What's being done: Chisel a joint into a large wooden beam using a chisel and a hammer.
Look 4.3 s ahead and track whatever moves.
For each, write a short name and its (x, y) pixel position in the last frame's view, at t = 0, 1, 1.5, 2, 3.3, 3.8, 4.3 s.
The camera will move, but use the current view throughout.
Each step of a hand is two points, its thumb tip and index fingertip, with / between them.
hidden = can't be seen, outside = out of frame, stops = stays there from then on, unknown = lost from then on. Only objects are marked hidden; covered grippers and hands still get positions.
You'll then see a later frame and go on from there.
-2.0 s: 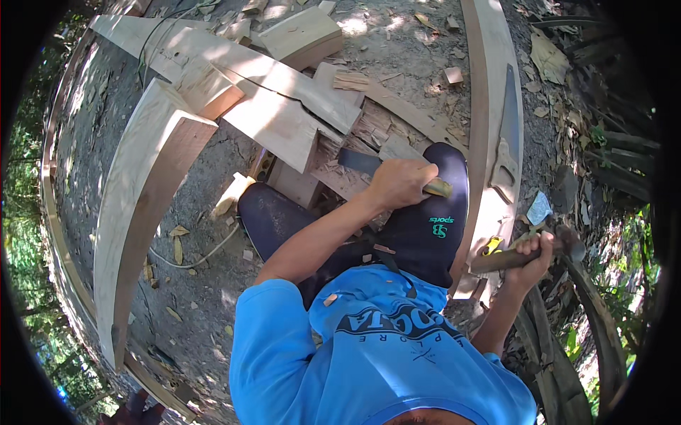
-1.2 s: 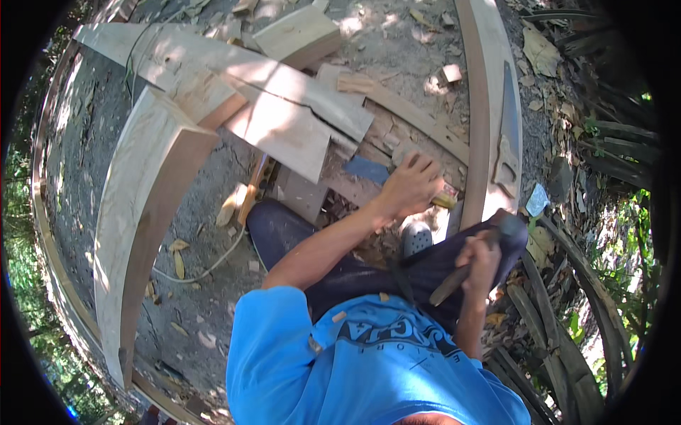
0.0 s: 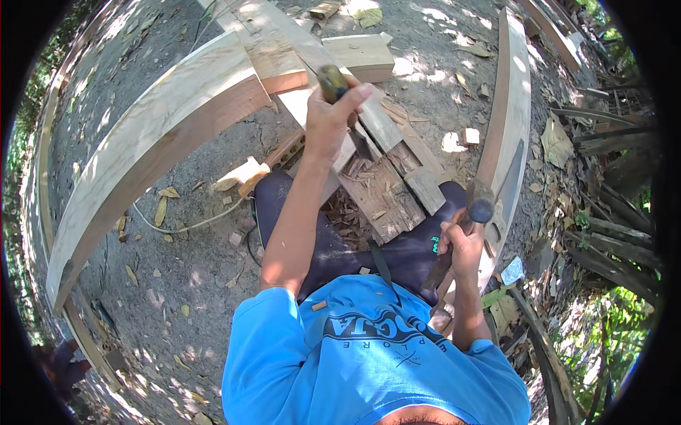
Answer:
wide chisel with wooden handle: (344, 110) (374, 133) (375, 124) (385, 128) (379, 132) (374, 132) (383, 129)
steel club hammer with wooden handle: (468, 225) (426, 127) (529, 157) hidden (592, 203) (415, 130) hidden
left hand: (373, 91)/(356, 88) (403, 133)/(393, 125) (401, 128)/(386, 124) (412, 137)/(402, 127) (407, 141)/(391, 134) (401, 139)/(400, 121) (404, 141)/(389, 138)
right hand: (448, 223)/(453, 229) (429, 149)/(437, 139) (499, 163)/(511, 159) unknown

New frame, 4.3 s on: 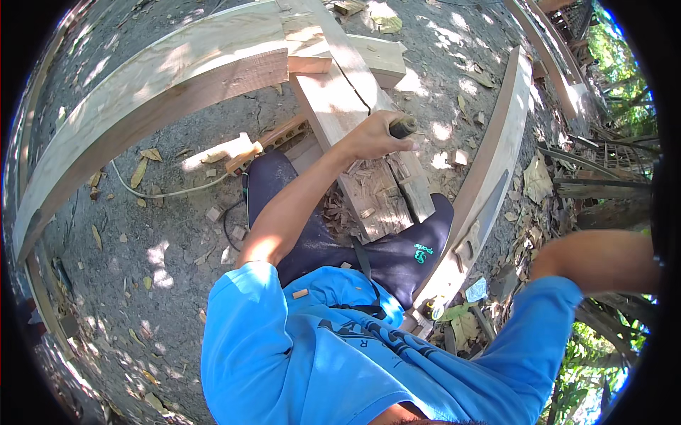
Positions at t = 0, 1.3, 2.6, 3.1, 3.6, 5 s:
wide chisel with wooden handle: (397, 132) (400, 124) (396, 128) (354, 204) (398, 216) (394, 195)
steel club hammer with wooden handle: hidden hidden hidden (449, 211) (484, 290) (484, 237)
left hand: (414, 148)/(400, 141) (417, 139)/(402, 130) (409, 143)/(400, 136) (369, 232)/(369, 226) (409, 243)/(418, 239) (405, 225)/(407, 209)
right hand: (579, 133)/(580, 131) (594, 123)/(598, 125) unknown

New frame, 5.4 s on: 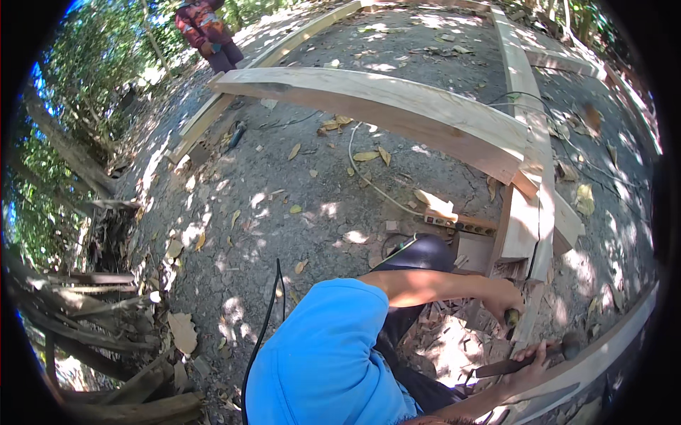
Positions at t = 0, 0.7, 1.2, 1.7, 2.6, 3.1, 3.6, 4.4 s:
wide chisel with wooden handle: (512, 309) (519, 293) (514, 310) (505, 318) (495, 321) stops
steel club hammer with wooden handle: (535, 359) (474, 361) (476, 371) (461, 367) (456, 381) (460, 389) (466, 407) (465, 353)
left hand: (497, 329)/(508, 317) (514, 316)/(522, 301) (508, 337)/(518, 326) (493, 339)/(507, 333) (484, 345)/(496, 342) (487, 338)/(501, 339) (491, 333)/(501, 335) (486, 340)/(508, 345)
right hand: (546, 344)/(550, 338) (476, 349)/(471, 356) (476, 358)/(476, 364) (475, 355)/(472, 357) (470, 367)/(468, 369) (471, 378)/(466, 382) (478, 399)/(472, 400) (469, 345)/(465, 348)

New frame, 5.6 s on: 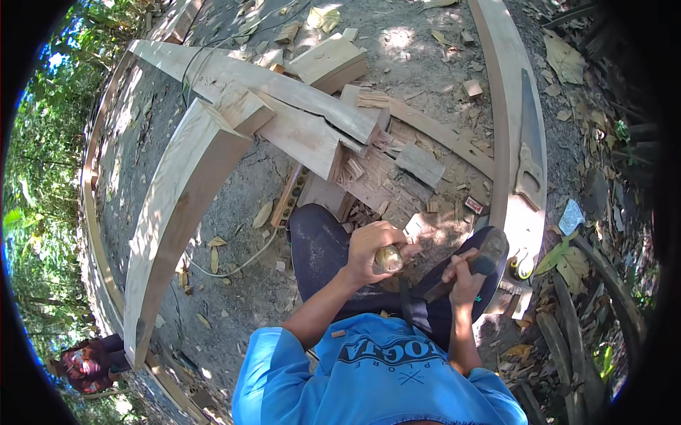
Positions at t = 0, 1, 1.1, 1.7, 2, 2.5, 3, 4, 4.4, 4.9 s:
wide chisel with wooden handle: (386, 258) (312, 131) (314, 133) (331, 117) (333, 124) (337, 128) (334, 132) (353, 127) (368, 152) (338, 126)
steel club hammer with wooden handle: (475, 266) (452, 268) (452, 270) (452, 221) (586, 215) (366, 104) (356, 116) (409, 133) (429, 140) (557, 163)
left hand: (405, 238)/(402, 236) (303, 109)/(301, 93) (310, 108)/(304, 93) (358, 113)/(344, 110) (361, 125)/(349, 115) (365, 130)/(356, 124) (357, 128)/(344, 119) (379, 124)/(367, 119) (396, 151)/(390, 141) (362, 124)/(351, 122)
right hand: (457, 258)/(461, 263) (441, 267)/(445, 273) (438, 267)/(442, 273) (432, 227)/(441, 218) unknown

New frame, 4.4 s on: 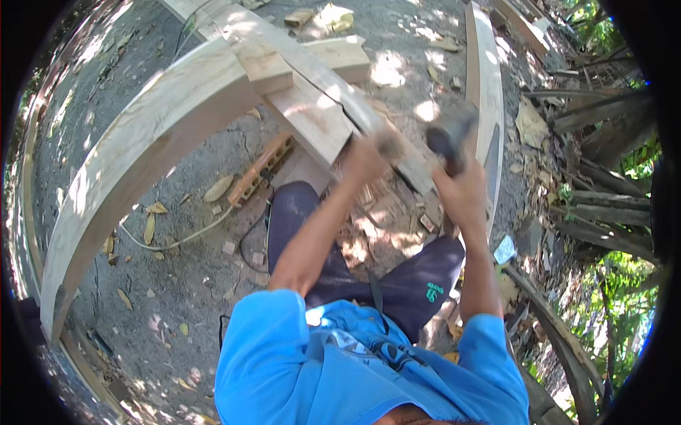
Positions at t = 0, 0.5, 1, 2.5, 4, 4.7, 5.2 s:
wide chisel with wooden handle: (380, 151) (367, 119) (369, 120) (362, 116) (366, 122) (367, 115) (365, 143)
steel club hammer with wooden handle: (453, 157) (563, 189) hidden (479, 228) (599, 108) (475, 113) (408, 125)
left hand: (405, 157)/(403, 148) (392, 125)/(379, 120) (396, 125)/(381, 122) (393, 120)/(376, 118) (388, 135)/(374, 129) (389, 125)/(376, 121) (385, 155)/(373, 147)
right hand: (441, 172)/(447, 164) (536, 178)/(548, 176) (611, 75)/(606, 78) (450, 232)/(462, 230) (503, 94)/(501, 91) unknown

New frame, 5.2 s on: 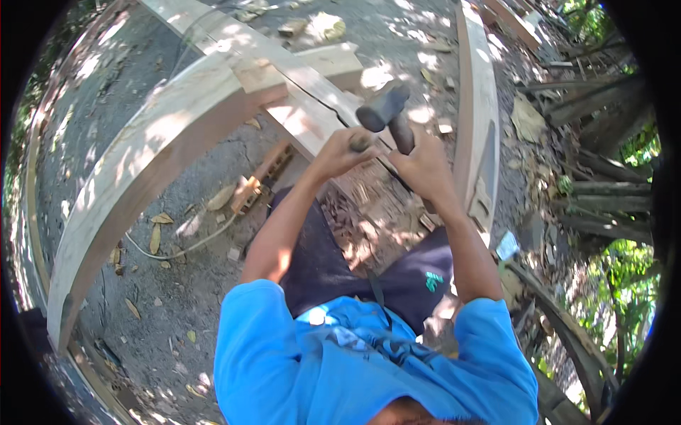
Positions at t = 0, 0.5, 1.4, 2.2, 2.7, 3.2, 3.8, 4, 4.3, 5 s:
wide chisel with wooden handle: (359, 146) (358, 130) (352, 139) (352, 254) (370, 211) (335, 209) (332, 202) (329, 210) (337, 211) (340, 205)
steel club hammer with wooden handle: (397, 125) (590, 102) (407, 191) (405, 197) (421, 199) (407, 203) (400, 209) (387, 260) (366, 286) (352, 331)
left hand: (378, 156)/(367, 149) (377, 140)/(366, 136) (372, 144)/(363, 141) (366, 262)/(361, 247) (370, 238)/(391, 229) (336, 241)/(343, 231) (343, 224)/(344, 209) (348, 234)/(339, 224) (357, 234)/(345, 219) (359, 221)/(349, 212)
right hand: (402, 153)/(408, 147) (550, 101)/(545, 79) (402, 206)/(415, 202) (400, 209)/(412, 211) (413, 212)/(429, 214) (394, 212)/(407, 218) (386, 216)/(395, 218) (361, 254)/(372, 253) (342, 279)/(352, 277) (333, 276)/(338, 276)

